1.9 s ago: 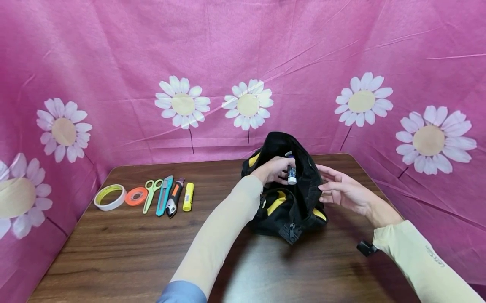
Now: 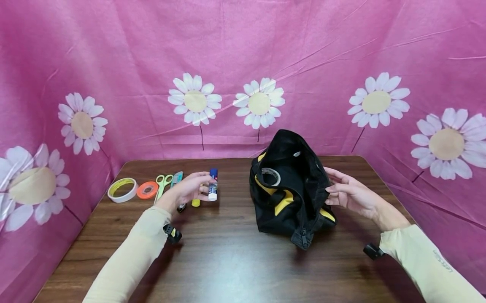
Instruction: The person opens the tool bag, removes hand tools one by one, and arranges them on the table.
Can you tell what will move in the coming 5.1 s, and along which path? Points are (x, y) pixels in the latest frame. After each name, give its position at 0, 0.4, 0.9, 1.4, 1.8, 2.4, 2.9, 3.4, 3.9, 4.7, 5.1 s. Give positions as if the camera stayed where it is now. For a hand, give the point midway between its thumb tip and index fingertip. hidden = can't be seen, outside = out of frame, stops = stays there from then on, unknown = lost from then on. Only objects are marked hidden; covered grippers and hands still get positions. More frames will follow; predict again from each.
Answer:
left hand: (216, 177) (215, 181) (216, 182) (217, 185) (219, 188) (217, 187) (217, 186) (220, 177) (242, 163) (300, 141) (302, 148)

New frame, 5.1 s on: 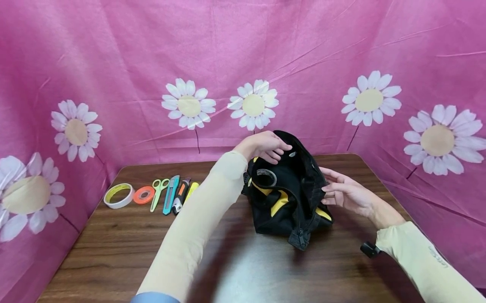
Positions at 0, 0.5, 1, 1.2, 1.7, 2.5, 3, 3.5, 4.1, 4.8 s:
clear whitish tape roll: (265, 178) (265, 178) (265, 178) (267, 179) (268, 179) (269, 179) (271, 179) (282, 182) (277, 180) (285, 184)
left hand: (296, 149) (294, 156) (288, 162) (288, 163) (285, 165) (284, 169) (284, 172) (295, 174) (284, 164) (280, 183)

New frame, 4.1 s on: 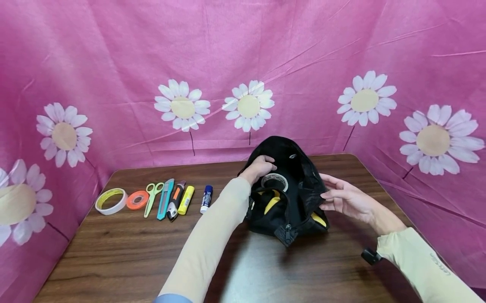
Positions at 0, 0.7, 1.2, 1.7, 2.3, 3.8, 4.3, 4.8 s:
clear whitish tape roll: (274, 183) (282, 186) (287, 183) (293, 185) (296, 183) (228, 173) (229, 195) (230, 197)
left hand: (281, 165) (276, 184) (282, 183) (299, 183) (301, 180) (225, 168) (228, 193) (227, 196)
right hand: (326, 187) (326, 188) (327, 186) (330, 182) (334, 179) (332, 178) stops

